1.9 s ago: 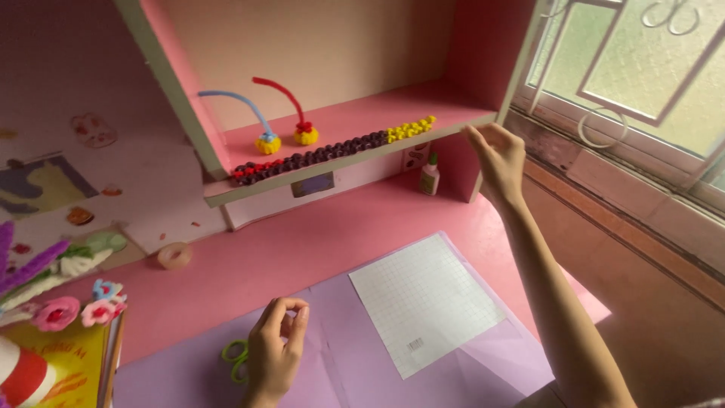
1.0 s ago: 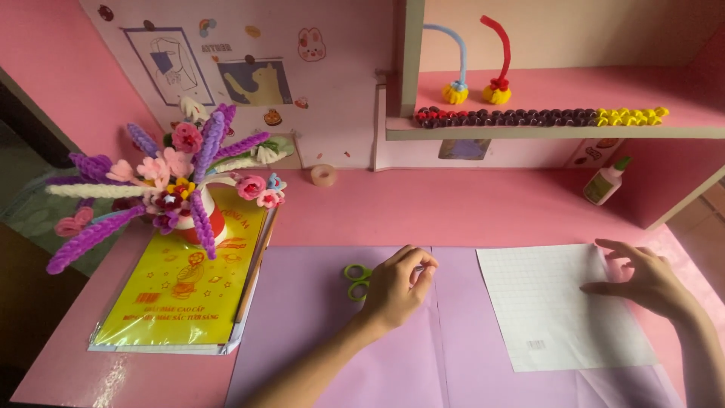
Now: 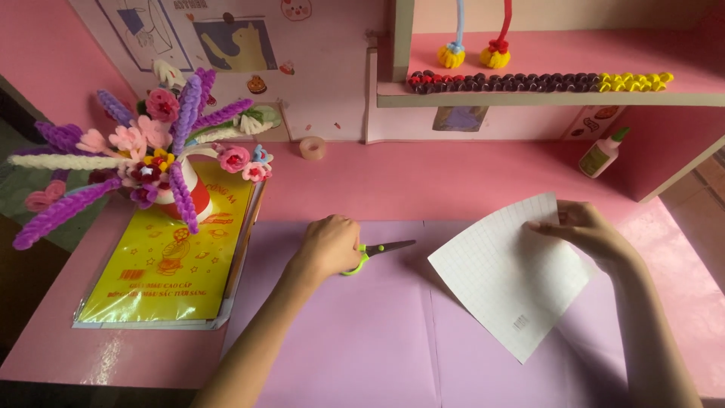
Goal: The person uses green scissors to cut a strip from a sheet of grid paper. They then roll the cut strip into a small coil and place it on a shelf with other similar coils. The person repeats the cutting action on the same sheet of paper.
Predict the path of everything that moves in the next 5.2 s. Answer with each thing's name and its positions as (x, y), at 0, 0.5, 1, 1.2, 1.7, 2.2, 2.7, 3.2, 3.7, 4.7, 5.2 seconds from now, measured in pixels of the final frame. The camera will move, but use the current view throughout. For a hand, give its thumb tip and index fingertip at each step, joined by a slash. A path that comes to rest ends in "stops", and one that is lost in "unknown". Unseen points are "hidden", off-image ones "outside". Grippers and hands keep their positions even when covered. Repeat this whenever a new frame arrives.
green-handled scissors: (369, 250) (372, 244) (400, 216) (403, 233) (414, 247) stops
sheet of white grid paper: (517, 272) (504, 256) (524, 249) (521, 250) (511, 254) (508, 253) (506, 253) (506, 252) (505, 250) (491, 256) (492, 256)
left hand: (348, 254)/(345, 255) (346, 250)/(339, 246) (386, 237)/(380, 243) (388, 250)/(367, 250) (397, 263)/(376, 265) (396, 264)/(377, 264) (396, 262)/(375, 263) stops
right hand: (529, 226)/(562, 228) (523, 219)/(560, 223) (543, 213)/(545, 223) (540, 213)/(537, 218) (536, 217)/(532, 211) (533, 219)/(530, 213) (532, 217)/(528, 213) (529, 217)/(531, 220) (530, 215)/(529, 216) (513, 215)/(532, 233) (513, 216)/(545, 232)

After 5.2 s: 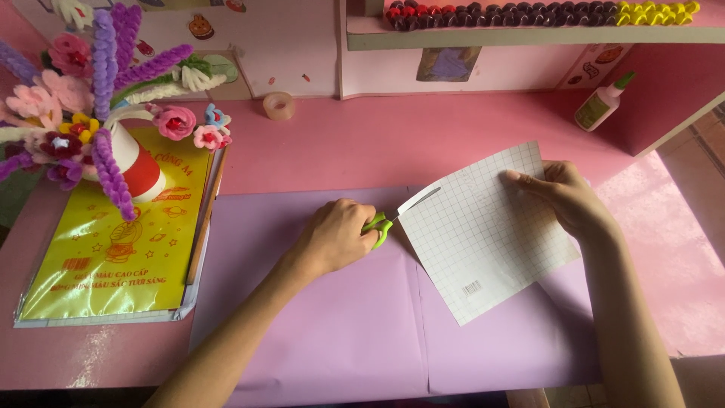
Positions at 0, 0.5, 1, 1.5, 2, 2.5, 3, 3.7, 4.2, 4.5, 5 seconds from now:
sheet of white grid paper: (487, 230) (480, 232) (468, 242) (470, 240) (472, 242) (462, 247) (456, 257) (458, 255) (458, 260) (457, 261) (448, 268)
left hand: (379, 228)/(349, 235) (375, 238)/(352, 238) (374, 240)/(361, 244) (376, 231)/(357, 241) (373, 236)/(353, 242) (373, 245)/(356, 249) (378, 245)/(361, 246) (375, 236)/(362, 241) (376, 240)/(356, 247) (380, 246)/(354, 252) (386, 247)/(370, 253)
right hand: (506, 177)/(540, 194) (500, 177)/(511, 194) (492, 187)/(494, 203) (490, 185)/(493, 202) (487, 185)/(488, 199) (479, 189)/(483, 198) (460, 190)/(465, 207) (463, 189)/(466, 210) (470, 191)/(466, 202) (461, 191)/(459, 195) (458, 192)/(453, 203)

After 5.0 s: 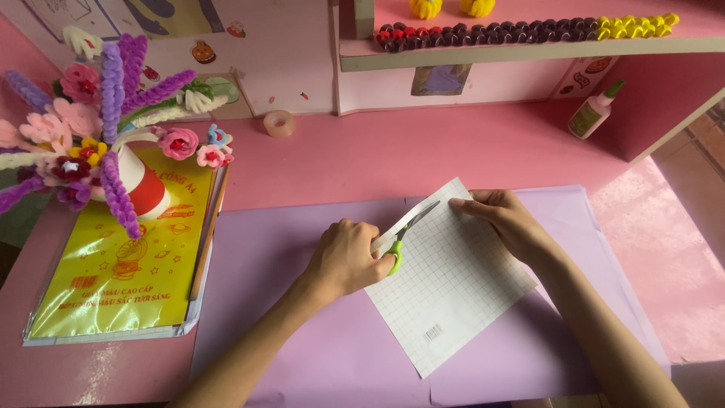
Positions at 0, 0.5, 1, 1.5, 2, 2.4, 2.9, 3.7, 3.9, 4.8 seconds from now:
green-handled scissors: (400, 236) (401, 239) (400, 237) (398, 236) (402, 238) (402, 237) (401, 237) (399, 224) stops
sheet of white grid paper: (445, 278) (443, 282) (444, 282) (441, 283) (433, 293) (433, 292) (432, 296) (465, 276) (489, 258) (536, 254)
narrow white paper strip: hidden hidden hidden hidden hidden hidden (406, 223) (400, 212) stops
left hand: (383, 259)/(368, 264) (384, 256)/(371, 261) (381, 251)/(369, 261) (377, 253)/(364, 263) (384, 255)/(371, 263) (385, 250)/(372, 261) (385, 252)/(369, 265) (383, 242)/(367, 252) (382, 240)/(359, 248) (386, 241)/(368, 251)
right hand: (452, 203)/(449, 214) (443, 208)/(439, 222) (444, 208)/(440, 221) (451, 204)/(451, 209) (439, 214)/(442, 222) (441, 212)/(445, 220) (437, 216)/(440, 223) (484, 206)/(484, 207) (529, 204)/(551, 211) (406, 234)/(394, 232)

